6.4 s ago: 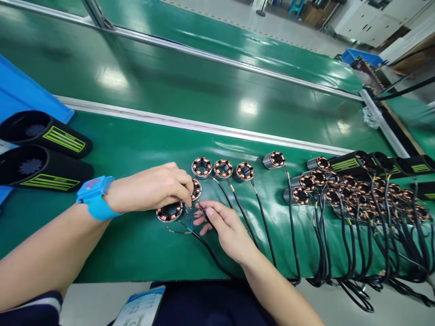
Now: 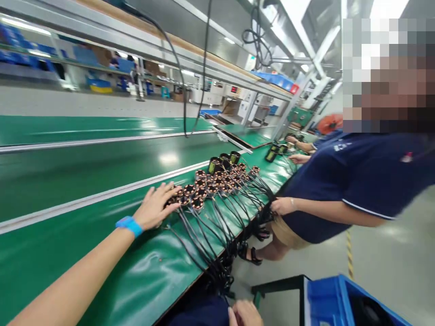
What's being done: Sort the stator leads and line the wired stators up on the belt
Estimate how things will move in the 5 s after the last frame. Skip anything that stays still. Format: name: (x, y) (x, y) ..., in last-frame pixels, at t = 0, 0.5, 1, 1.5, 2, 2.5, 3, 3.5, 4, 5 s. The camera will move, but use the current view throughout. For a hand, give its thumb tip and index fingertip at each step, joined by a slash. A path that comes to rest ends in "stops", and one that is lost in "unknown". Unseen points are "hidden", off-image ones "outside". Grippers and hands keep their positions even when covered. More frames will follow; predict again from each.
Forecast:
blue crate of black housings: (353, 306) (353, 306) (353, 306) outside outside outside (322, 308) stops
left hand: (174, 205)/(176, 188) (140, 255)/(146, 228) (148, 238)/(150, 222) (156, 242)/(159, 225) (163, 250)/(166, 233) (164, 247)/(165, 229) (178, 220)/(186, 195) (191, 222)/(193, 191) (194, 187)/(195, 171) (224, 165)/(221, 158)

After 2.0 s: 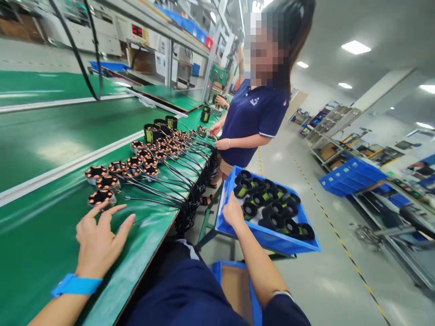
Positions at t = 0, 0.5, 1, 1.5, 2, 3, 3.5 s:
blue crate of black housings: (268, 213) (256, 211) (246, 190) stops
left hand: (131, 216)/(125, 208) (131, 214)/(122, 205) (132, 196)/(130, 171) (148, 193)/(137, 165) (136, 161)/(129, 144) (162, 134)/(156, 128) (168, 130)/(161, 123)
right hand: (229, 207)/(234, 194) (213, 198)/(217, 188) (193, 205)/(190, 183) (195, 188)/(190, 173) (210, 163)/(208, 162) (213, 153)/(213, 155) (214, 143)/(212, 147)

